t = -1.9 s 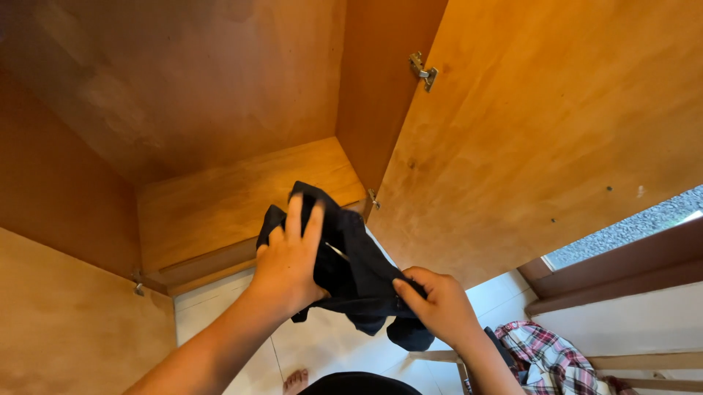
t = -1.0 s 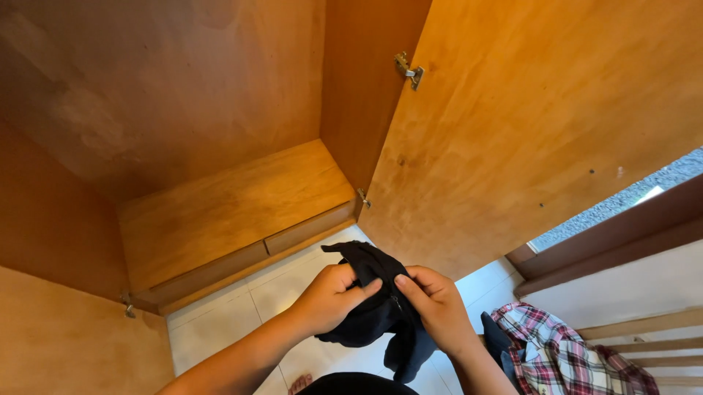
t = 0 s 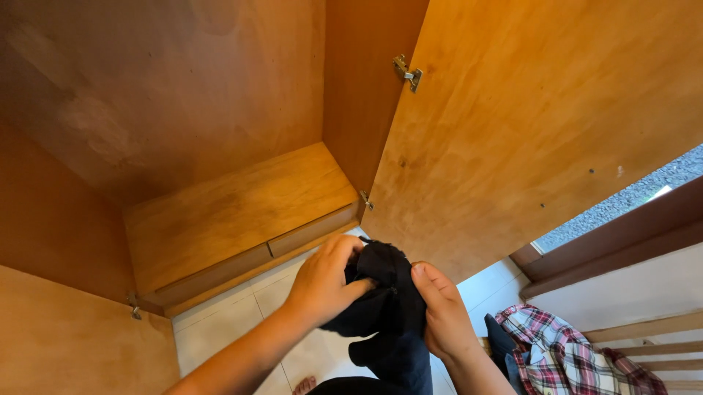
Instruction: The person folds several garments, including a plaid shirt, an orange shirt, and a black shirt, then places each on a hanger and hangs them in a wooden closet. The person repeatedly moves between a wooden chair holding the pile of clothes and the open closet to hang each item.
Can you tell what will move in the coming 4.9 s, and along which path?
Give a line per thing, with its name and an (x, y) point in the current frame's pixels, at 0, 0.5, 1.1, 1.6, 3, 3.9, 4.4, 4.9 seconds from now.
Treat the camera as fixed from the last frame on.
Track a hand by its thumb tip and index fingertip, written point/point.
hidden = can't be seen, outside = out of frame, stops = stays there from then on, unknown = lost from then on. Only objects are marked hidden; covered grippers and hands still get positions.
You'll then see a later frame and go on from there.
black garment: (387, 311) (385, 297) (321, 312) (330, 308) (319, 315) (359, 315) (341, 330) (339, 323)
left hand: (370, 282)/(364, 258) (347, 269)/(358, 269) (303, 243)/(311, 261) (304, 299)/(290, 290) (309, 269)/(301, 263) (348, 283)/(336, 294) (335, 286)/(331, 304) (337, 298)/(321, 311)
right hand: (415, 267)/(407, 285) (424, 280)/(437, 299) (352, 293)/(372, 303) (368, 284)/(383, 294) (353, 280)/(350, 284) (360, 266)/(366, 255) (342, 302)/(346, 294) (343, 290)/(342, 290)

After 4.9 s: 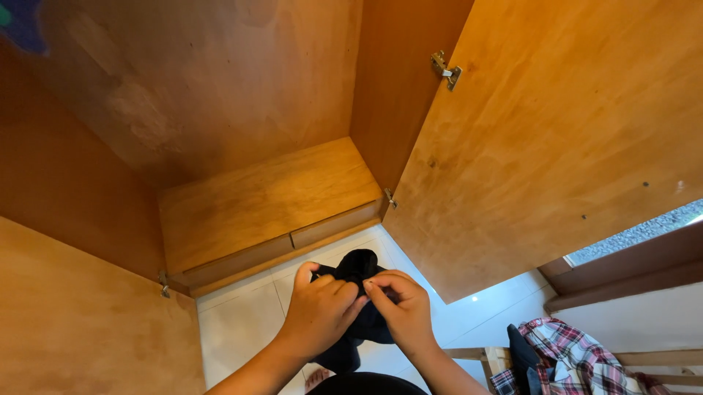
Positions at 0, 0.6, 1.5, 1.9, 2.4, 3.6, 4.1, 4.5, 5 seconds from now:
black garment: (362, 318) (374, 309) (365, 322) (365, 316) (337, 336) (361, 318) (365, 338) (361, 328) (376, 342)
left hand: (362, 293)/(345, 304) (351, 318)/(335, 329) (365, 289)/(364, 297) (367, 277)/(386, 271) (376, 267)/(391, 254) (358, 304)/(342, 287) (363, 314)/(353, 316) (359, 327)/(344, 328) (375, 320)/(354, 333)
right hand: (369, 286)/(367, 286) (408, 261)/(406, 265) (388, 279)/(385, 277) (398, 287)/(390, 277) (353, 302)/(348, 296) (369, 296)/(364, 295) (364, 310)/(370, 291) (373, 307)/(371, 311) (381, 304)/(380, 312)

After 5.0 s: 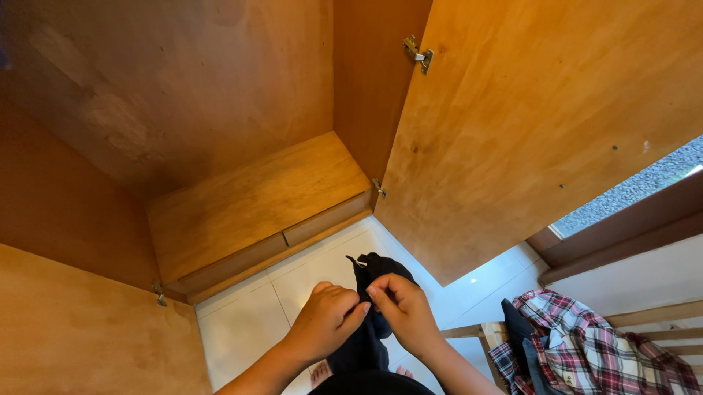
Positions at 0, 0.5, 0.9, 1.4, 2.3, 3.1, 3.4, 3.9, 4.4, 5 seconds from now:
black garment: (369, 327) (356, 290) (367, 321) (360, 321) (365, 320) (360, 310) (369, 310) (340, 295) (325, 292) (369, 305)
left hand: (367, 305)/(347, 320) (368, 316)/(347, 320) (367, 304)/(358, 304) (358, 301)/(345, 308) (352, 285)/(351, 285) (364, 283)/(350, 288) (364, 285)/(356, 287) (325, 278)/(325, 276) (309, 278)/(313, 274) (367, 270)/(376, 258)
right hand: (371, 289)/(372, 297) (364, 305)/(367, 310) (370, 295)/(370, 298) (365, 288)/(366, 290) (360, 286)/(359, 298) (369, 283)/(382, 295) (379, 282)/(388, 291) (403, 264)/(413, 274) (370, 295)/(367, 278) (388, 281)/(390, 266)

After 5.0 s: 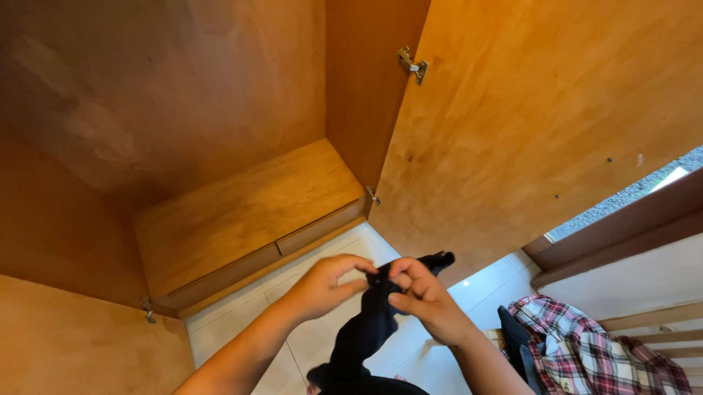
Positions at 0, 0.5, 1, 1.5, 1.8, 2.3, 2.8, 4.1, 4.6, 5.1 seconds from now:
black garment: (369, 320) (393, 323) (415, 320) (423, 332) (412, 346) (408, 348) (398, 332) (383, 337) (378, 332) (375, 326)
left hand: (367, 284)/(376, 272) (420, 274)/(420, 274) (433, 274)/(430, 277) (435, 288)/(433, 290) (431, 299)/(436, 296) (416, 298)/(417, 298) (403, 288)/(404, 289) (395, 287)/(397, 287) (397, 283)/(402, 283) (379, 285)/(379, 293)
right hand: (389, 296)/(390, 280) (448, 293)/(447, 285) (450, 294)/(443, 275) (448, 301)/(445, 292) (441, 314)/(437, 308) (420, 326)/(421, 303) (423, 298)/(411, 280) (399, 300)/(400, 289) (408, 288)/(403, 283) (394, 286)/(387, 283)

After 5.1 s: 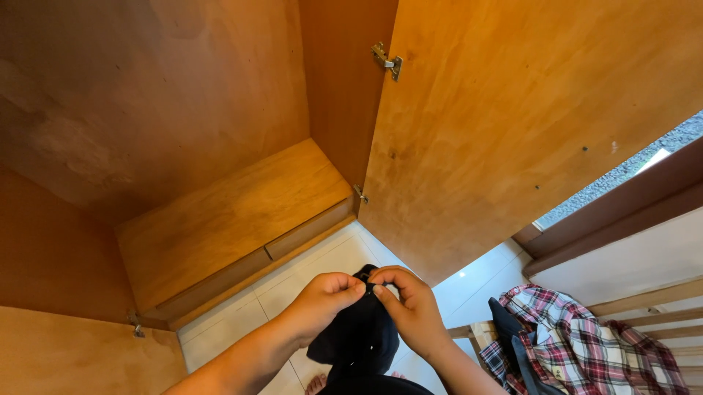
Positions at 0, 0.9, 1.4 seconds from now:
black garment: (360, 329) (335, 315) (342, 309)
left hand: (364, 286)/(364, 295) (344, 286)/(338, 295) (280, 286)/(265, 280)
right hand: (377, 287)/(370, 284) (347, 308)/(342, 272) (390, 275)/(395, 271)

